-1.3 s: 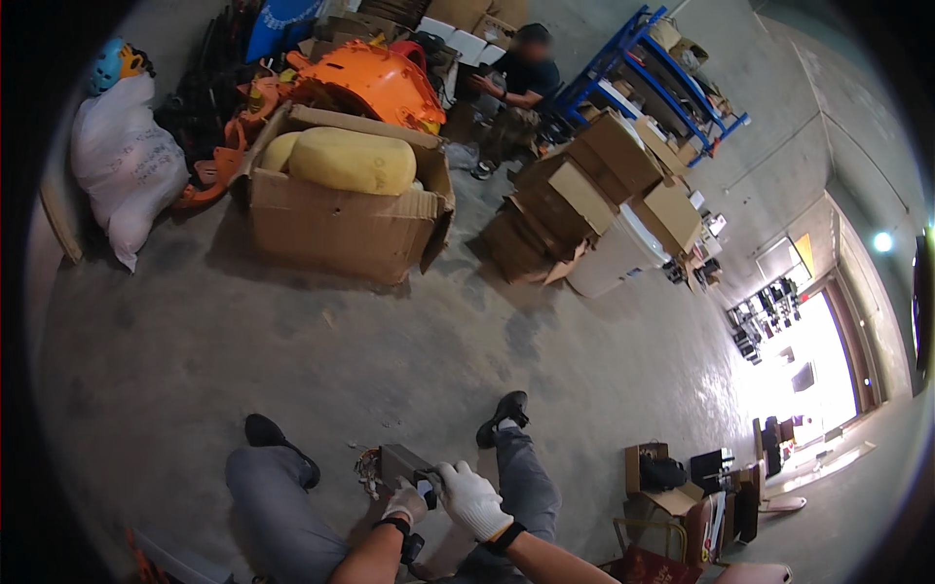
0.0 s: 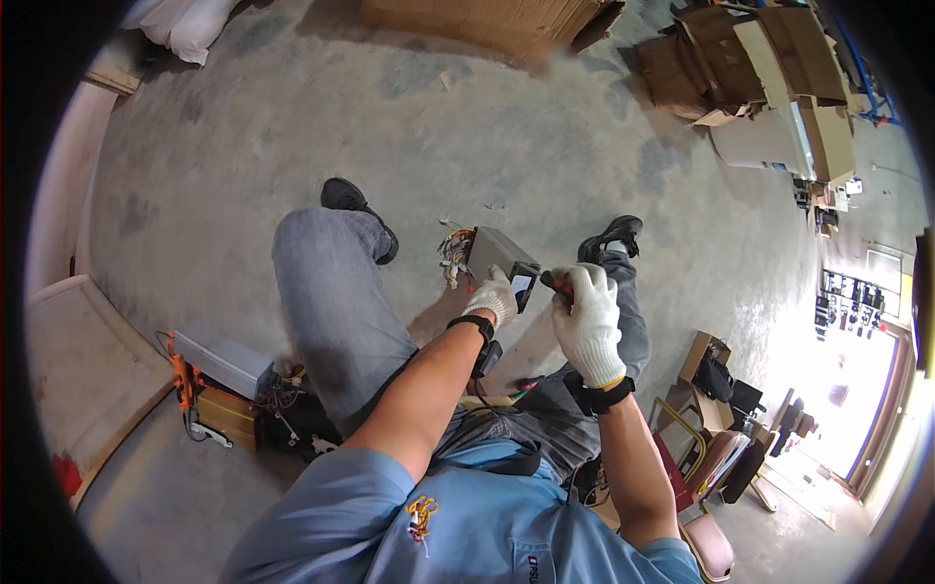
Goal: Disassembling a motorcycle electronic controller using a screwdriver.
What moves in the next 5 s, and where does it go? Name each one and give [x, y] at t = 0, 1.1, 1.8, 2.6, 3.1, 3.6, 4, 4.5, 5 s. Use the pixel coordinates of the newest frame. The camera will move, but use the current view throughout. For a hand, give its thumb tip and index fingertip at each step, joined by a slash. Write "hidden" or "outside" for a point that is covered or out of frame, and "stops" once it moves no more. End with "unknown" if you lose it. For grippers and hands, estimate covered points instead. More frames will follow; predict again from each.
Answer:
black and red screwdriver: [552, 282] [559, 290] [557, 286] [558, 288] [557, 284] [560, 285] [560, 286] [593, 274] [528, 271]
right hand: [563, 294]/[565, 273] [563, 295]/[580, 276] [566, 291]/[585, 271] [565, 301]/[577, 274] [568, 289]/[582, 270] [571, 291]/[577, 272] [580, 294]/[584, 278] [597, 279]/[587, 284] [506, 278]/[522, 277]

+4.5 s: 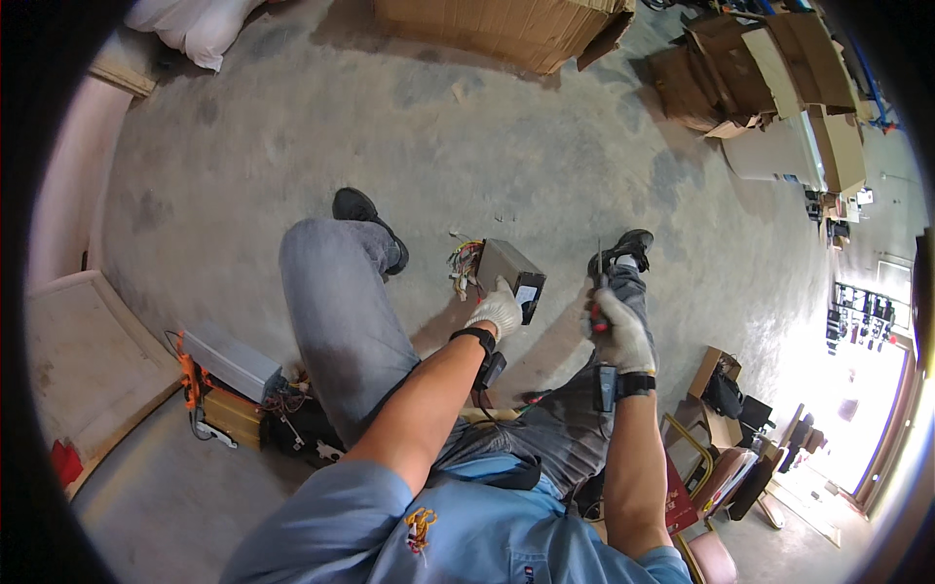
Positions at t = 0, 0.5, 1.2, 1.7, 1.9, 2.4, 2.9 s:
black and red screwdriver: [600, 288] [536, 284] [526, 269] [516, 273] [516, 271] [524, 272] [523, 279]
grey metal controller box with colored wires: [510, 272] [506, 272] [503, 280] [498, 283] [498, 282] [505, 284] [496, 289]
left hand: [511, 304]/[491, 278] [501, 304]/[482, 276] [506, 260]/[494, 249] [498, 261]/[487, 254] [497, 261]/[486, 256] [507, 248]/[498, 243] [489, 246]/[479, 243]
right hand: [603, 293]/[594, 298] [515, 291]/[530, 290] [506, 276]/[520, 280] [497, 279]/[508, 284] [496, 280]/[509, 284] [506, 279]/[516, 281] [506, 289]/[513, 288]

